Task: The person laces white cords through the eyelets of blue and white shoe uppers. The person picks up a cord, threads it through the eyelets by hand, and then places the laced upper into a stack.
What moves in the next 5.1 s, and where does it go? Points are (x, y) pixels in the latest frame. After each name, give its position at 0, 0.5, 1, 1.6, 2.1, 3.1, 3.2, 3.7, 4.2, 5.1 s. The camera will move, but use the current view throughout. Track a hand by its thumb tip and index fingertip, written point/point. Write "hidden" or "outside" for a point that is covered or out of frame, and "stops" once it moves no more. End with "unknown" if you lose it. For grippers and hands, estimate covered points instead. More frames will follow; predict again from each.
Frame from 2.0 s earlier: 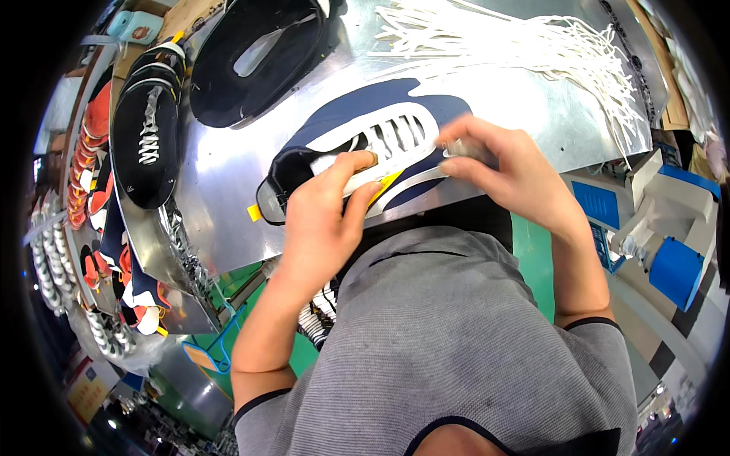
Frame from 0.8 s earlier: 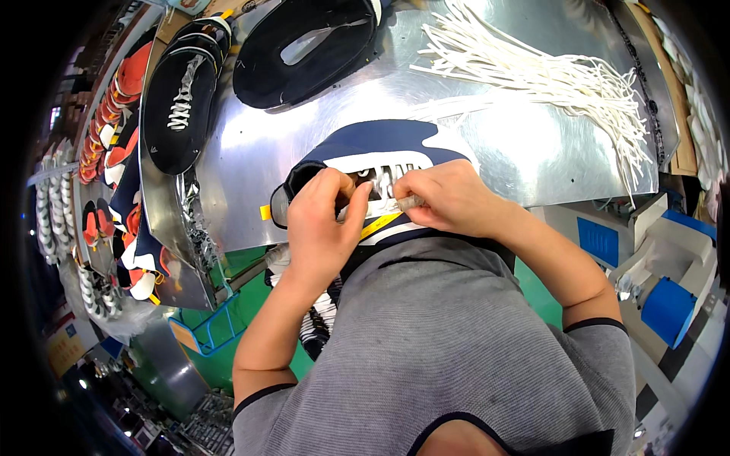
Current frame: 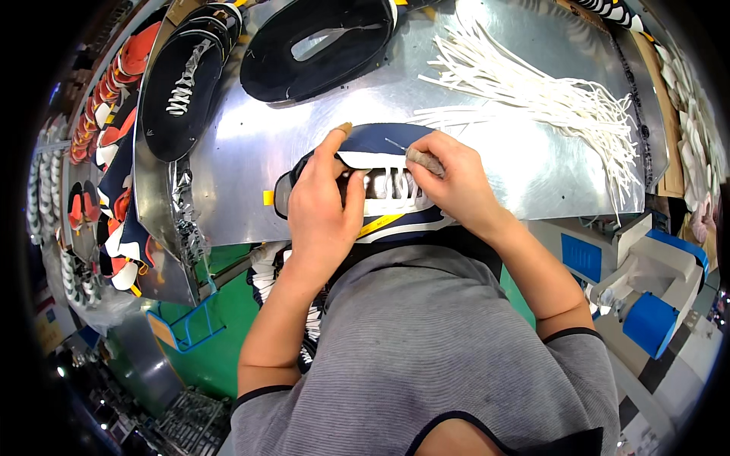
navy and white shoe upper: (374, 182) (378, 175) (164, 181) (183, 75) (189, 66) stops
navy and white shoe upper: (316, 46) (316, 46) (316, 46) (316, 46) (299, 44) (368, 137) (341, 154) (353, 141) (345, 153) (340, 170)
lacing awl with wrapped handle: (422, 160) (466, 132) (471, 136) (435, 134) (616, 125) (430, 179) (409, 154) (426, 151) (419, 160) (439, 158)
white shoelace: hidden hidden hidden hidden (558, 114) (449, 116) (395, 164) (373, 182) (400, 168) (405, 172)
left hand: (358, 177)/(352, 139) (311, 220)/(298, 200) (118, 183)/(131, 154) (241, 28)/(223, 25) (204, 99)/(198, 93) (319, 164)/(305, 149) (339, 143)/(331, 158) (365, 129)/(387, 131) (380, 148)/(384, 135) (392, 176)/(392, 157)
right hand: (410, 166)/(414, 157) (465, 112)/(444, 116) (462, 137)/(467, 126) (419, 140)/(424, 130) (626, 125)/(613, 117) (405, 180)/(401, 183) (387, 157)/(383, 161) (400, 150)/(394, 157) (411, 157)/(412, 154) (404, 157)/(413, 143)

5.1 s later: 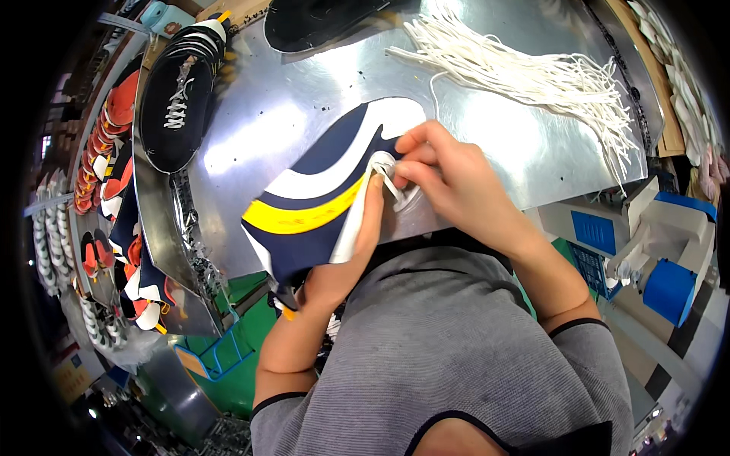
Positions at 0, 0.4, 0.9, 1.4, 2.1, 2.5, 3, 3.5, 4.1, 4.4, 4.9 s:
navy and white shoe upper: (331, 194) (342, 188) (317, 173) (244, 82) (339, 119) (352, 154) (360, 152) (370, 150) (356, 162) (326, 153) (351, 143)
lacing awl with wrapped handle: (424, 165) (470, 115) (447, 125) (369, 124) (517, 257) (411, 120) (434, 126) (424, 171) (527, 143) (510, 139) (470, 123)
white shoelace: (394, 185) (383, 211) (398, 175) (333, 133) (424, 200) (398, 169) (408, 183) (393, 153) (409, 183) (424, 180) (402, 209)
left hand: (383, 190)/(380, 171) (362, 190)/(368, 175) (346, 201)/(336, 189) (318, 145)/(318, 115) (354, 145)/(350, 126) (367, 169)/(362, 154) (387, 151)/(372, 156) (381, 150)/(369, 154) (363, 202)/(366, 195) (344, 196)/(352, 184) (375, 161)/(382, 171)
right hand: (390, 170)/(396, 155) (438, 135)/(445, 105) (406, 130)/(407, 121) (338, 100)/(363, 175) (496, 270)/(489, 260) (373, 134)/(377, 132) (414, 120)/(420, 114) (413, 168)/(419, 167) (489, 155)/(486, 137) (481, 152)/(476, 141) (430, 141)/(441, 105)

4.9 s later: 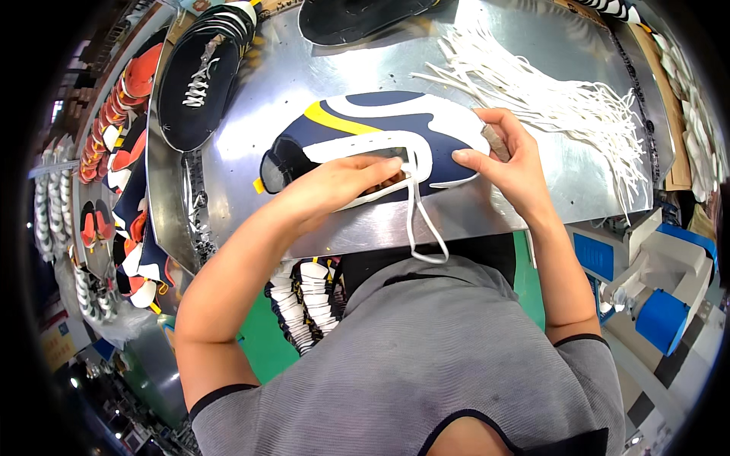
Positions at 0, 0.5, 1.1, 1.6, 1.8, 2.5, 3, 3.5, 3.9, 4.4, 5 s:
navy and white shoe upper: (376, 146) (380, 153) (395, 163) (424, 152) (429, 155) (429, 136) (411, 143) (421, 144) (410, 151) (412, 171) (417, 176)
lacing awl with wrapped handle: (494, 140) (497, 146) (505, 163) (545, 160) (539, 158) (501, 138) (472, 142) (477, 146) hidden hidden hidden
white shoelace: (417, 217) (424, 217) (431, 218) (343, 131) (287, 144) (471, 143) (456, 167) (459, 171) (436, 205) (460, 187) (451, 179)
left hand: (397, 166)/(400, 176) (392, 162)/(390, 160) (402, 165)/(396, 162) (211, 113)/(211, 104) (164, 152)/(162, 149) (431, 148)/(411, 113) (444, 130)/(435, 131) (439, 140)/(428, 130) (433, 153)/(432, 145) (434, 163)/(425, 143) (402, 216)/(396, 201)
right hand: (454, 153)/(467, 119) (464, 151)/(472, 138) (477, 160)/(481, 152) (522, 157)/(521, 146) (518, 155)/(515, 143) (470, 137)/(463, 128) (451, 145)/(463, 123) (467, 142)/(471, 144) (445, 149)/(452, 146) (452, 139)/(448, 132) (456, 118)/(457, 113)

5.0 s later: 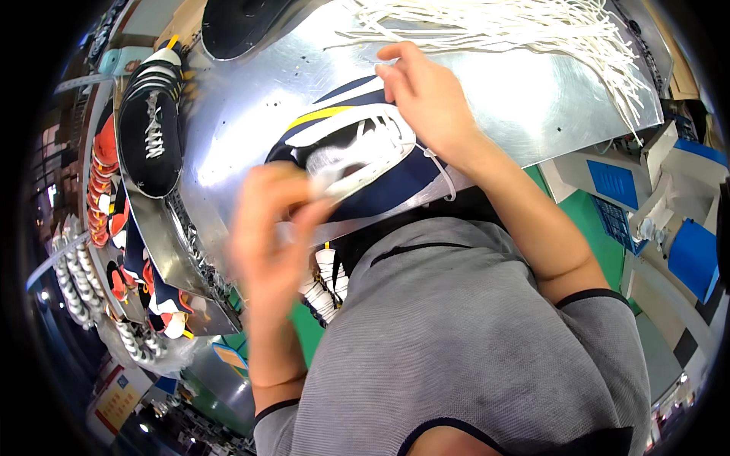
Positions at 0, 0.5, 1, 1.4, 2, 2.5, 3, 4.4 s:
navy and white shoe upper: (359, 148) (349, 147) (346, 152) (345, 158) (340, 183) (341, 176) (341, 176) (329, 117)
lacing awl with wrapped handle: hidden (417, 169) (397, 166) (382, 164) (374, 122) (401, 149) (393, 148) (440, 262)
white shoelace: (399, 139) (383, 130) (370, 134) (382, 188) (387, 173) (374, 179) (376, 178) (387, 161)
left hand: (329, 205)/(316, 192) (364, 165)/(340, 152) (379, 183)/(365, 171) (378, 200)/(370, 205) (366, 168)/(326, 141) (354, 166)/(323, 143) (339, 164)/(318, 139) (342, 143)/(330, 135)
right hand: (379, 73)/(385, 65) (407, 171)/(416, 164) (378, 168)/(390, 163) (385, 173)/(369, 163) (348, 145)/(348, 141) (382, 156)/(390, 149) (382, 153)/(385, 136) (434, 279)/(439, 257)

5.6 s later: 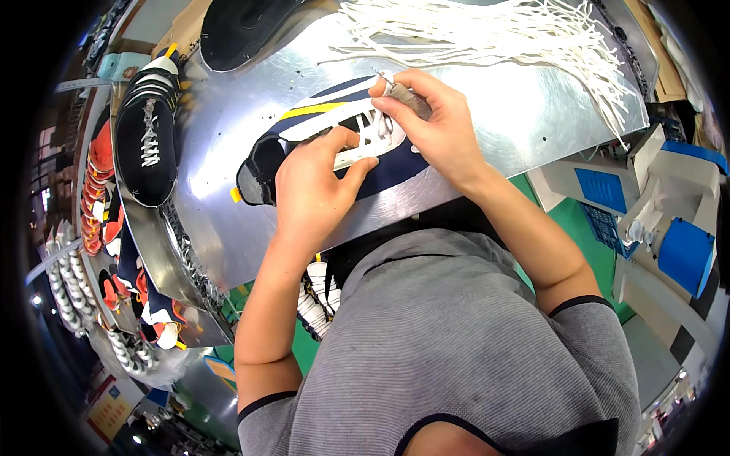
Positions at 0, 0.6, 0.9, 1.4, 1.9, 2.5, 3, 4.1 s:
navy and white shoe upper: (342, 139) (347, 138) (345, 149) (331, 163) (349, 163) (329, 177) (327, 173) (339, 169)
lacing awl with wrapped handle: (408, 99) (418, 162) hidden hidden hidden (368, 116) (391, 143) (404, 114)
white shoelace: (380, 120) (378, 117) (379, 129) (355, 174) (364, 169) (355, 176) (357, 181) (363, 167)
left hand: (375, 166)/(356, 148) (376, 161)/(355, 153) (377, 175)/(363, 166) (356, 191)/(354, 187) (368, 191)/(360, 186) (316, 151)/(314, 134) (348, 161)/(320, 132) (341, 171)/(313, 123)
right hand: (377, 106)/(380, 94) (404, 163)/(413, 159) (381, 158)/(391, 157) (376, 172)/(369, 164) unknown

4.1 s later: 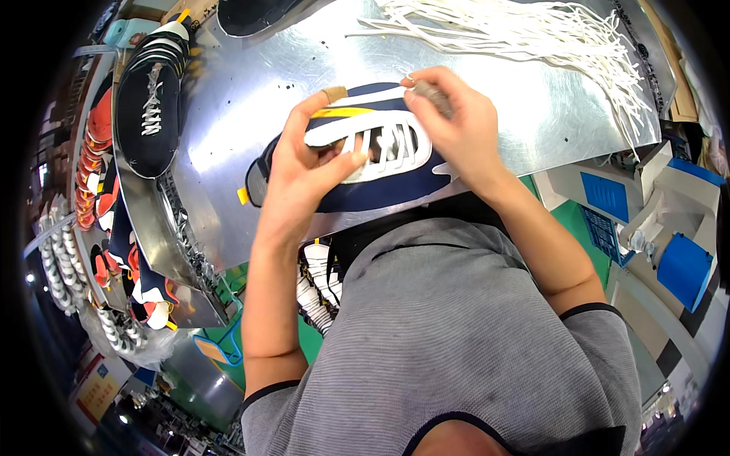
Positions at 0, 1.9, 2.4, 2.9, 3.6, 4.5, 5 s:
navy and white shoe upper: (359, 148) (351, 129) (369, 152) (363, 159) (299, 164) (144, 143) (144, 143)
navy and white shoe upper: (257, 15) (257, 15) (257, 15) (257, 15) (257, 15) outside (279, 146)
lacing awl with wrapped handle: (432, 97) (413, 164) (413, 132) (412, 96) (379, 98) (426, 26) (579, 9)
white shoelace: (386, 148) (372, 112) (393, 148) (386, 150) (346, 140) (145, 136) (145, 136)
white shoelace: hidden hidden hidden hidden hidden (381, 34) (571, 51)
left hand: (363, 150)/(334, 97) (367, 157)/(348, 145) (366, 184)/(364, 163) (351, 193)/(363, 182) (246, 230)/(258, 184) (234, 31)/(220, 34) (407, 164)/(406, 137)
right hand: (403, 97)/(406, 81) (400, 161)/(411, 156) (417, 150)/(419, 153) (397, 99)/(402, 93) (359, 105)/(355, 97) (407, 25)/(415, 19) (536, 47)/(463, 18)

